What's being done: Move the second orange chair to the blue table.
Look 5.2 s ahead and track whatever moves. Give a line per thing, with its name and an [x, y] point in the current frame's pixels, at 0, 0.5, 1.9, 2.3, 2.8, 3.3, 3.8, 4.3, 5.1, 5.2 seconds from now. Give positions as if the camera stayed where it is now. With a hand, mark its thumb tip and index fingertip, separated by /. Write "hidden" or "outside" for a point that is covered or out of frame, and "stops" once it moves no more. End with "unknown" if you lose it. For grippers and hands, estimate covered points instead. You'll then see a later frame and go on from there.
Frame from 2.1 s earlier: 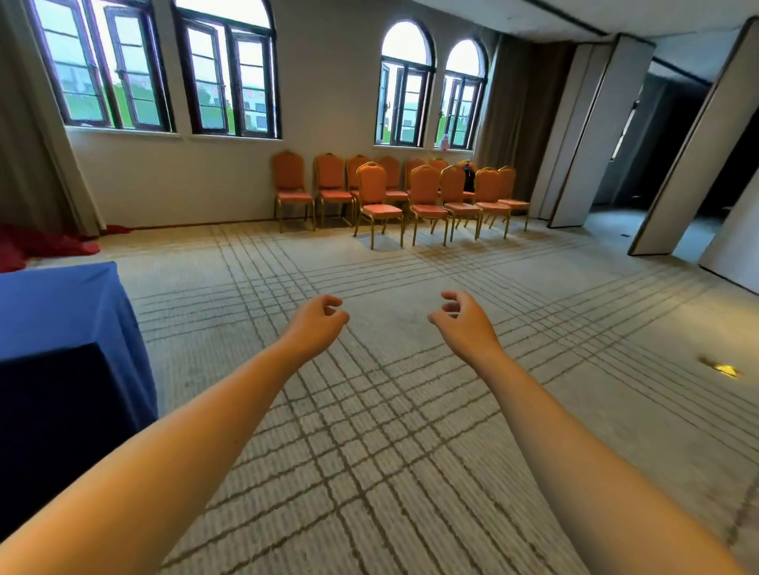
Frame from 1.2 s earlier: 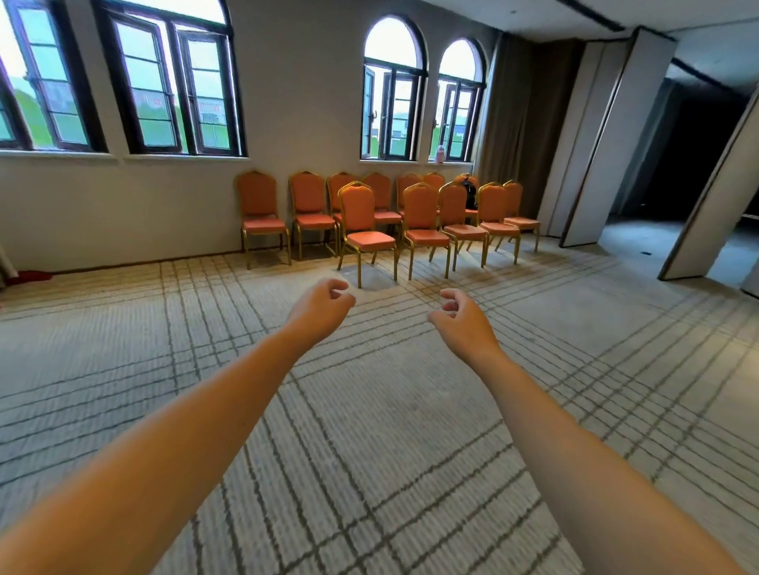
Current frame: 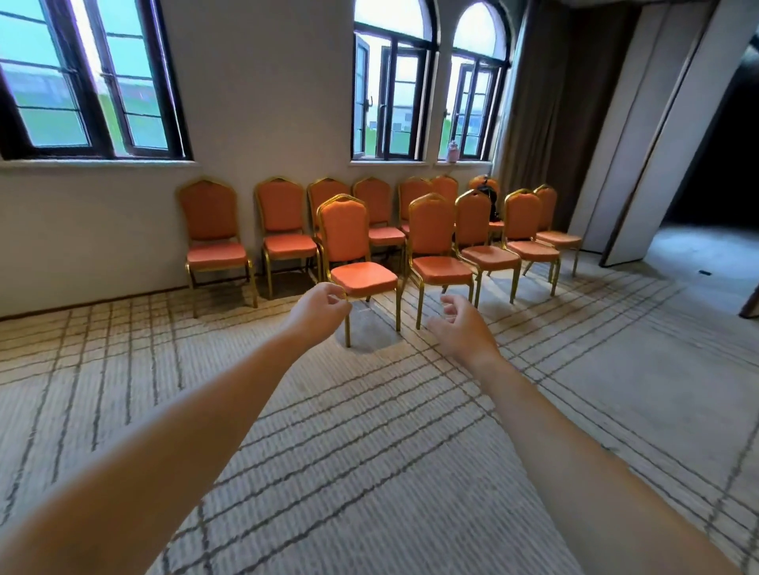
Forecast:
left hand: [350, 299]/[345, 288] [346, 232]/[340, 229] [375, 202]/[372, 203] [364, 206]/[361, 207] [354, 221]/[349, 224] [353, 238]/[349, 242] [361, 261]/[359, 266] [361, 278]/[362, 284] stops
right hand: [427, 315]/[437, 294] [389, 235]/[397, 230] [390, 202]/[391, 201] [379, 204]/[378, 204] [363, 213]/[358, 214] [354, 226]/[347, 228] [347, 245]/[339, 246] [343, 261]/[334, 261] [339, 266]/[342, 268] [339, 265]/[341, 270]

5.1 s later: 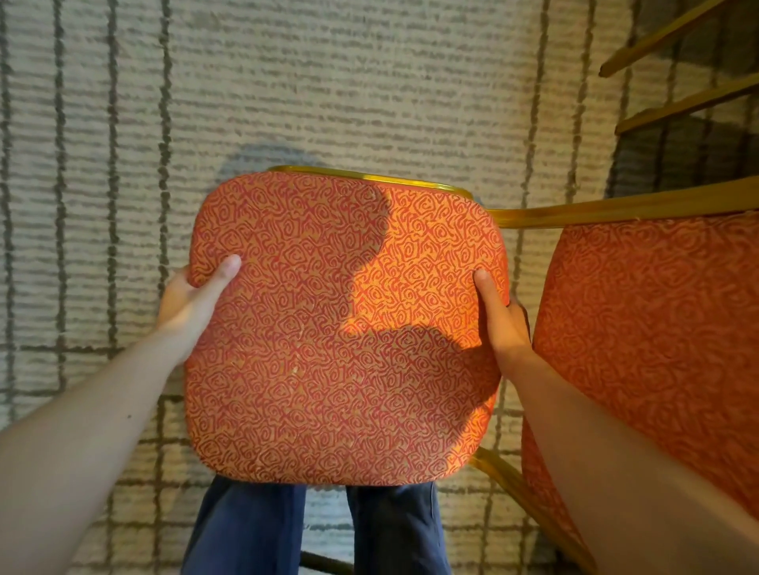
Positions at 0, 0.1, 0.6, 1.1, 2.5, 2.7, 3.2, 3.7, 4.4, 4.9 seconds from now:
orange chair with gold frame: [421, 338] [423, 334] [428, 340] [511, 342] hidden hidden hidden hidden hidden hidden
left hand: [236, 258]/[230, 272] [235, 256]/[228, 268] [197, 258]/[193, 273] unknown
right hand: [477, 275]/[471, 288] [478, 272]/[472, 287] [493, 272]/[491, 300] outside/[749, 197] unknown

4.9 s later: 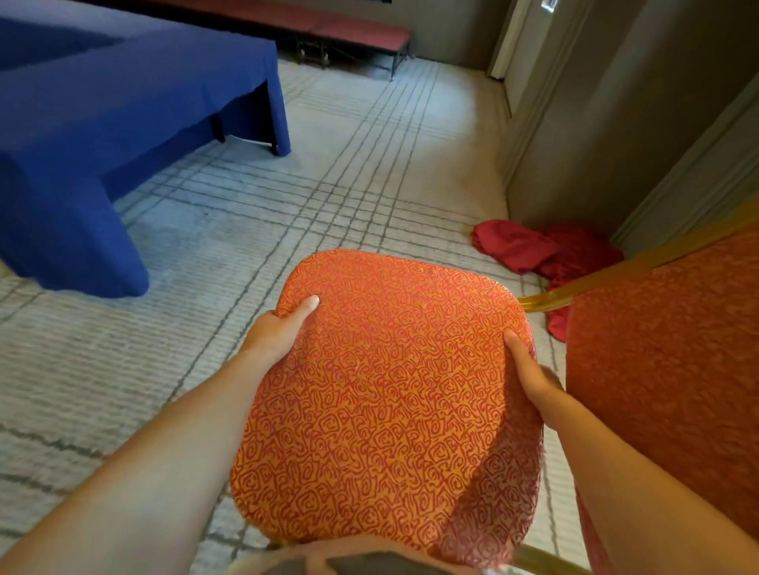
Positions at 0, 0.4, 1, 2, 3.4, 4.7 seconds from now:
orange chair with gold frame: [460, 409] [419, 290] [403, 186] [385, 94] [346, 33] outside
left hand: [314, 293]/[301, 320] [312, 205]/[303, 231] [329, 113]/[319, 138] [338, 36]/[330, 56] outside/[302, 16] outside
right hand: [508, 327]/[504, 361] [445, 224]/[450, 262] [422, 129]/[429, 163] [399, 60]/[404, 82] [350, 5]/[355, 25] outside

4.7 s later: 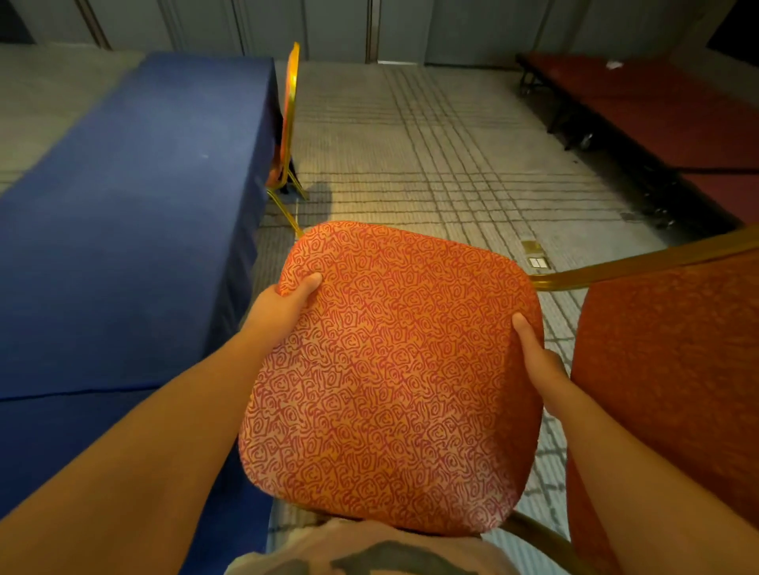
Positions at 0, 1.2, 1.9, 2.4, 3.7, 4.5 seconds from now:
orange chair with gold frame: [463, 385] [380, 167] [358, 176] [358, 210] [374, 215] [374, 215]
left hand: [317, 270]/[310, 289] [294, 105]/[292, 127] [288, 126]/[287, 143] [294, 174]/[289, 189] [314, 160]/[301, 166] [355, 98]/[352, 104]
right hand: [516, 312]/[516, 351] [392, 119]/[399, 149] [366, 139]/[373, 160] [363, 176]/[368, 195] [356, 165]/[357, 167] [383, 99]/[384, 98]

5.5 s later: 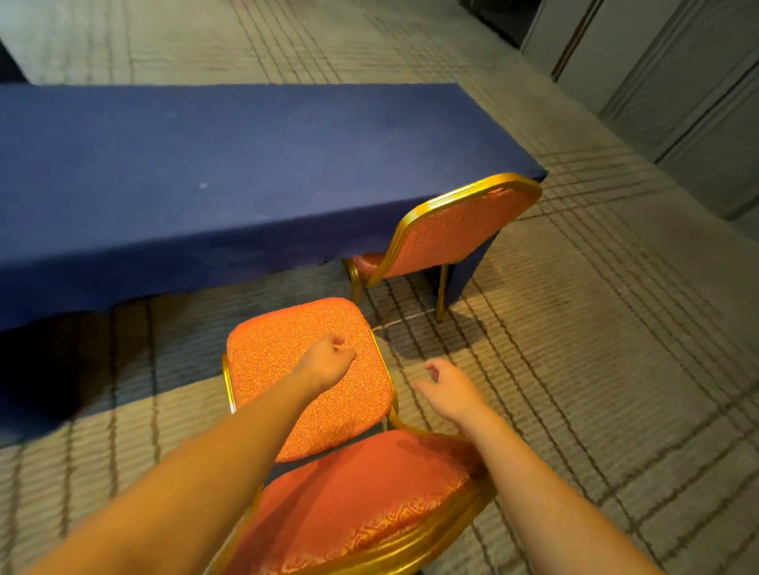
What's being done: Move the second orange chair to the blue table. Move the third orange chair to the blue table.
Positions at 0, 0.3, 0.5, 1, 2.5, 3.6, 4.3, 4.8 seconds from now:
orange chair with gold frame: [338, 439] [338, 439] [338, 439] [342, 450] [308, 354] [296, 295] [249, 290] [249, 290]
left hand: [352, 348]/[342, 340] [305, 385]/[297, 390] [284, 437]/[287, 446] [281, 485]/[268, 495] [246, 356]/[232, 382] [233, 259]/[217, 274] [163, 222]/[159, 231] outside
right hand: [413, 381]/[422, 368] [401, 373]/[403, 366] [398, 397]/[407, 400] [409, 430]/[417, 428] [363, 325]/[378, 336] [320, 250]/[332, 256] [209, 208]/[224, 220] outside

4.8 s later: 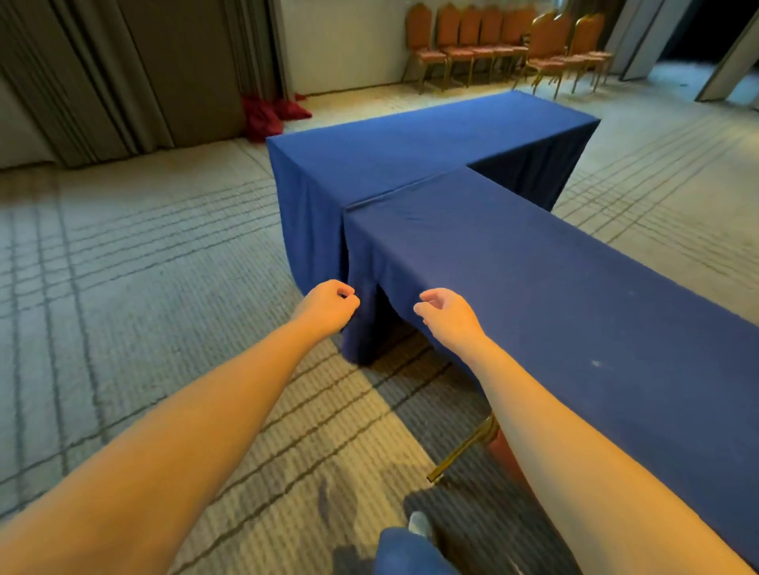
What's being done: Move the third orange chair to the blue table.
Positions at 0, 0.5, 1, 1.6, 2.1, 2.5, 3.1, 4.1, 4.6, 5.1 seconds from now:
left hand: [353, 301]/[356, 302] [238, 219]/[239, 223] [205, 124]/[206, 130] [185, 58]/[186, 60] [212, 26]/[215, 29] [234, 17]/[237, 19] [287, 18]/[289, 21] [363, 4]/[364, 7] [402, 2]/[403, 5] [430, 2]/[431, 5]
right hand: [418, 304]/[419, 295] [294, 203]/[296, 200] [256, 114]/[257, 111] [225, 58]/[230, 59] [245, 30]/[254, 32] [261, 21]/[269, 22] [307, 24]/[316, 28] [379, 12]/[384, 14] [419, 8]/[424, 10] [447, 5]/[452, 7]

